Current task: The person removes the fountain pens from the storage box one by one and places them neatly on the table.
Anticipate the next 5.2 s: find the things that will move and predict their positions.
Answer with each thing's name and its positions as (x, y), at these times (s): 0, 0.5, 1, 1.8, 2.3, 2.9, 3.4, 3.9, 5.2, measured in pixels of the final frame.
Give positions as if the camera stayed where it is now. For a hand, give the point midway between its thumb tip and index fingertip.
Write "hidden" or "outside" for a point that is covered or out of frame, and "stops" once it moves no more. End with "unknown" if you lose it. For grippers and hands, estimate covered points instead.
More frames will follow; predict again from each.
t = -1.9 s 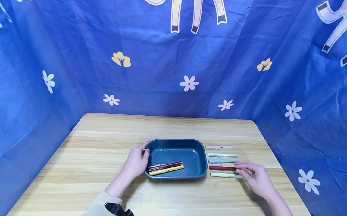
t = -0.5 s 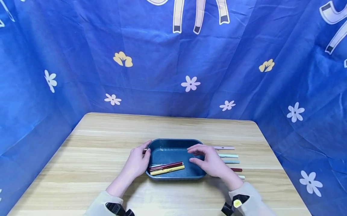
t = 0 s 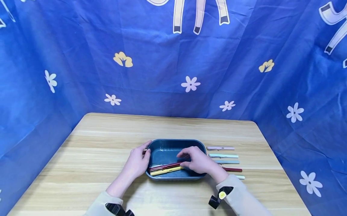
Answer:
dark red fountain pen: (166, 166) (166, 167) (166, 165) (165, 163) (171, 157) (183, 152) (192, 149) (200, 149) (224, 155)
right hand: (170, 162) (167, 165) (167, 163) (165, 160) (173, 154) (186, 150) (196, 148) (206, 150) (232, 160)

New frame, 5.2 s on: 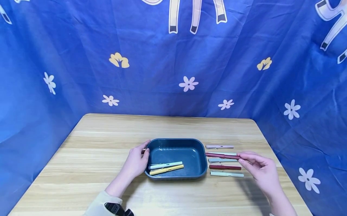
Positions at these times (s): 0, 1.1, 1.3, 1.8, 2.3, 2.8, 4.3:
dark red fountain pen: (224, 156) (230, 173) (229, 178) (228, 185) (228, 185) (228, 184) (219, 187)
right hand: (232, 160) (237, 175) (236, 179) (233, 184) (231, 184) (230, 184) (227, 168)

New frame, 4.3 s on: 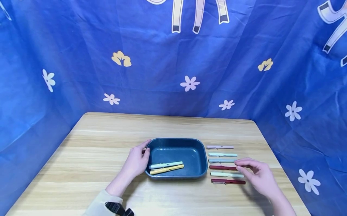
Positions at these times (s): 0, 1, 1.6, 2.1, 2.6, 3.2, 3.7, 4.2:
right hand: (228, 168) (208, 154) (194, 149) (182, 148) (173, 150) (165, 154) (161, 159) (162, 162)

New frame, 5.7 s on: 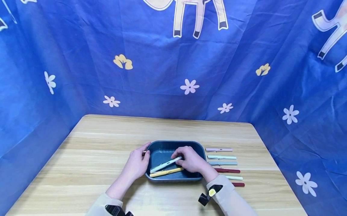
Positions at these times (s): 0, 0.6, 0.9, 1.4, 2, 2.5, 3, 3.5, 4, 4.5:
pale blue fountain pen: (166, 164) (166, 161) (167, 159) (172, 155) (182, 152) (192, 153) (206, 158) (221, 166) (228, 176) (230, 185)
right hand: (164, 161) (164, 158) (167, 156) (174, 151) (185, 150) (195, 152) (211, 159) (227, 167) (234, 178) (235, 187)

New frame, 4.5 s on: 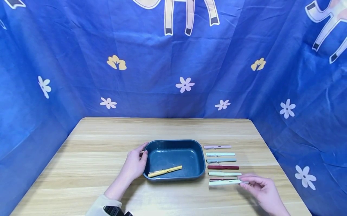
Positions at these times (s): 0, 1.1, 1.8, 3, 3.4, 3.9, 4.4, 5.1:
pale blue fountain pen: (228, 182) (229, 189) (229, 188) (242, 189) stops
right hand: (232, 184) (231, 191) (230, 189) (206, 168) (195, 163) (182, 162) (171, 162) (163, 164)

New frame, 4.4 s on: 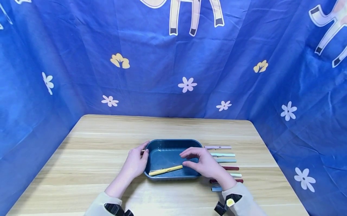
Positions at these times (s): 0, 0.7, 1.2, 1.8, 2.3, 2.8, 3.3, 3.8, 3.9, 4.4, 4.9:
yellow fountain pen: (166, 170) (166, 170) (166, 170) (166, 170) (167, 167) (168, 164) (170, 159) (176, 157) (179, 157) (194, 157) (211, 161)
right hand: (173, 161) (164, 163) (163, 167) (164, 168) (165, 164) (165, 161) (169, 156) (179, 153) (181, 154) (197, 157) (216, 163)

